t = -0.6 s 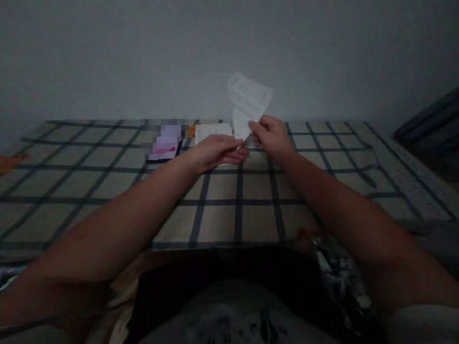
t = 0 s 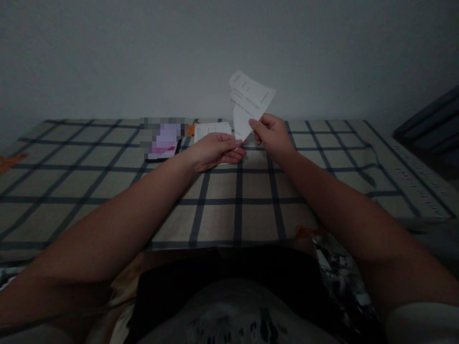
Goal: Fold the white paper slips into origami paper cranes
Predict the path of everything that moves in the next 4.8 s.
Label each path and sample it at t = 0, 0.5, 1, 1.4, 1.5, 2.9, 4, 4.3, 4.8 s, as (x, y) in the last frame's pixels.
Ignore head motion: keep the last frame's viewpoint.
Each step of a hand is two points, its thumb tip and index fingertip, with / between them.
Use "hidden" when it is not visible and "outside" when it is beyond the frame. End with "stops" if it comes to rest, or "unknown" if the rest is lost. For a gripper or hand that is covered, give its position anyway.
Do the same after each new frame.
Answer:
white printed paper slip with diagonal fold: (250, 104) (251, 103) (248, 106) (241, 106) (240, 105) (234, 103) (231, 100) stops
left hand: (243, 142)/(244, 146) (242, 146)/(244, 146) (242, 142)/(245, 146) (243, 138)/(243, 146) (243, 139)/(243, 146) (238, 137)/(231, 143) (242, 138)/(238, 144) (245, 142)/(241, 148) (246, 142)/(241, 148)
right hand: (245, 116)/(256, 133) (249, 116)/(257, 129) (245, 118)/(254, 131) (239, 121)/(251, 136) (239, 121)/(250, 136) (235, 127)/(246, 139) (239, 132)/(244, 137) stops

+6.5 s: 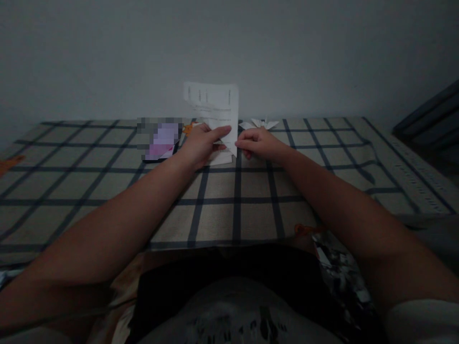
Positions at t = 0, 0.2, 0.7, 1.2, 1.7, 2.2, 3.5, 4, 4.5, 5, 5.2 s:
white printed paper slip with diagonal fold: (217, 114) (225, 115) (227, 119) (226, 120) (226, 120) (226, 119) (237, 122) (239, 123) (238, 138) (239, 144) (240, 144)
left hand: (233, 129)/(230, 127) (235, 134)/(233, 133) (238, 141)/(236, 137) stops
right hand: (232, 144)/(242, 150) (234, 127)/(248, 143) (240, 128)/(247, 137) (240, 127)/(247, 137) (241, 127)/(247, 138) (241, 126)/(246, 136) (250, 125)/(253, 133) (251, 127)/(255, 134) (249, 142)/(256, 148) (255, 137)/(255, 143) (254, 138)/(250, 138)

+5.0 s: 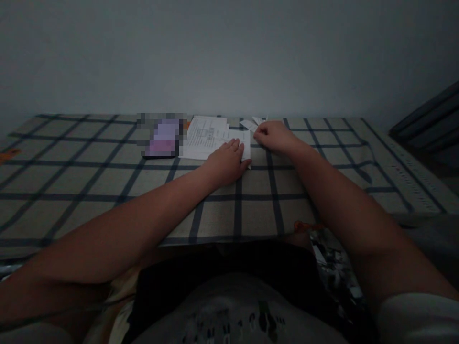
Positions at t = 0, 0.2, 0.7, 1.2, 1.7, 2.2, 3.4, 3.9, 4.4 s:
left hand: (249, 161)/(242, 145) (249, 161)/(242, 145) (244, 156)/(244, 145) (245, 158)/(246, 146) (245, 159)/(248, 148) (248, 162)/(250, 149) (261, 176)/(252, 152) (266, 193)/(259, 164) (246, 160)/(244, 161)
right hand: (256, 135)/(256, 141) (255, 136)/(251, 136) (253, 142)/(248, 143) (254, 142)/(249, 142) (252, 142)/(248, 142) (251, 144)/(248, 144) unknown

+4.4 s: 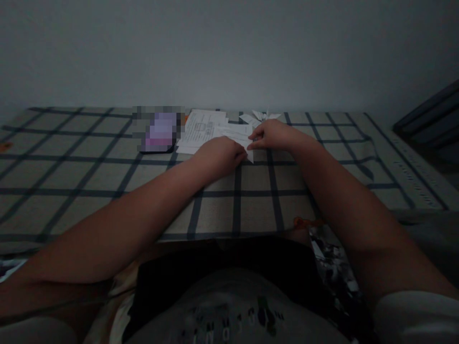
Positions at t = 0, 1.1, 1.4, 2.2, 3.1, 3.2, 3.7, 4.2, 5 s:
left hand: (245, 155)/(243, 157) (241, 153)/(233, 155) (244, 152)/(233, 148) (239, 148)/(229, 146) (237, 145)/(227, 145) (236, 144)/(227, 144) (236, 145)/(225, 143) (226, 137)/(220, 137) (250, 156)/(224, 144)

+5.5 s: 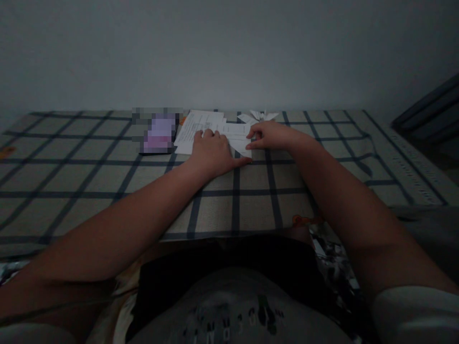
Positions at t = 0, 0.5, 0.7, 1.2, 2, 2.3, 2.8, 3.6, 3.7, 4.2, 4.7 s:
white printed paper slip with diagonal fold: (237, 135) (238, 135) (238, 135) (238, 135) (238, 136) (238, 135) (238, 134) (231, 102) (231, 104) (233, 107) (235, 111)
left hand: (251, 159)/(224, 142) (230, 143)/(221, 143) (228, 140)/(220, 142) (251, 157)/(226, 144) (228, 138)/(218, 125) (228, 135)/(218, 112) (228, 137)/(215, 111) (226, 122)/(218, 104) (228, 123)/(221, 112) (224, 106)/(221, 118) (218, 103)/(210, 94)
right hand: (250, 149)/(249, 142) (249, 149)/(249, 141) (249, 149)/(248, 141) (250, 149)/(248, 141) (249, 150)/(249, 142) (249, 149)/(249, 144) (246, 146)/(243, 144) (246, 104)/(247, 103) (247, 102)/(245, 111) (247, 110)/(249, 111) (249, 102)/(252, 93)

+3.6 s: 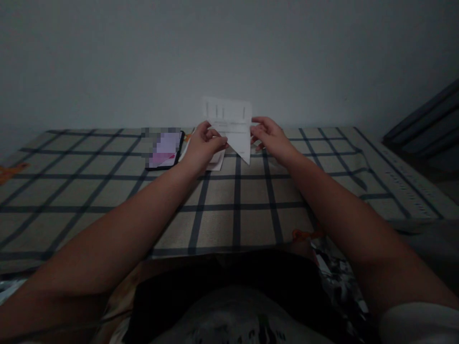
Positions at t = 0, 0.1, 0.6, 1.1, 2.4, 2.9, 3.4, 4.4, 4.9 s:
white printed paper slip with diagonal fold: (232, 123) (233, 125) (234, 128) (236, 131) (237, 135) (237, 134) (235, 132) (224, 131) (213, 124)
left hand: (227, 141)/(221, 125) (230, 142)/(223, 132) (226, 128)/(223, 138) (221, 126)/(214, 117) (223, 139)/(220, 118) (224, 136)/(221, 123) (226, 130)/(225, 128) (235, 140)/(231, 139) (229, 132)/(226, 129)
right hand: (246, 125)/(247, 123) (246, 124)/(245, 130) (247, 130)/(249, 131) (249, 123)/(251, 115) (247, 139)/(243, 118) (246, 135)/(243, 124) (246, 137)/(245, 128) (247, 130)/(246, 109) (234, 147)/(237, 152)

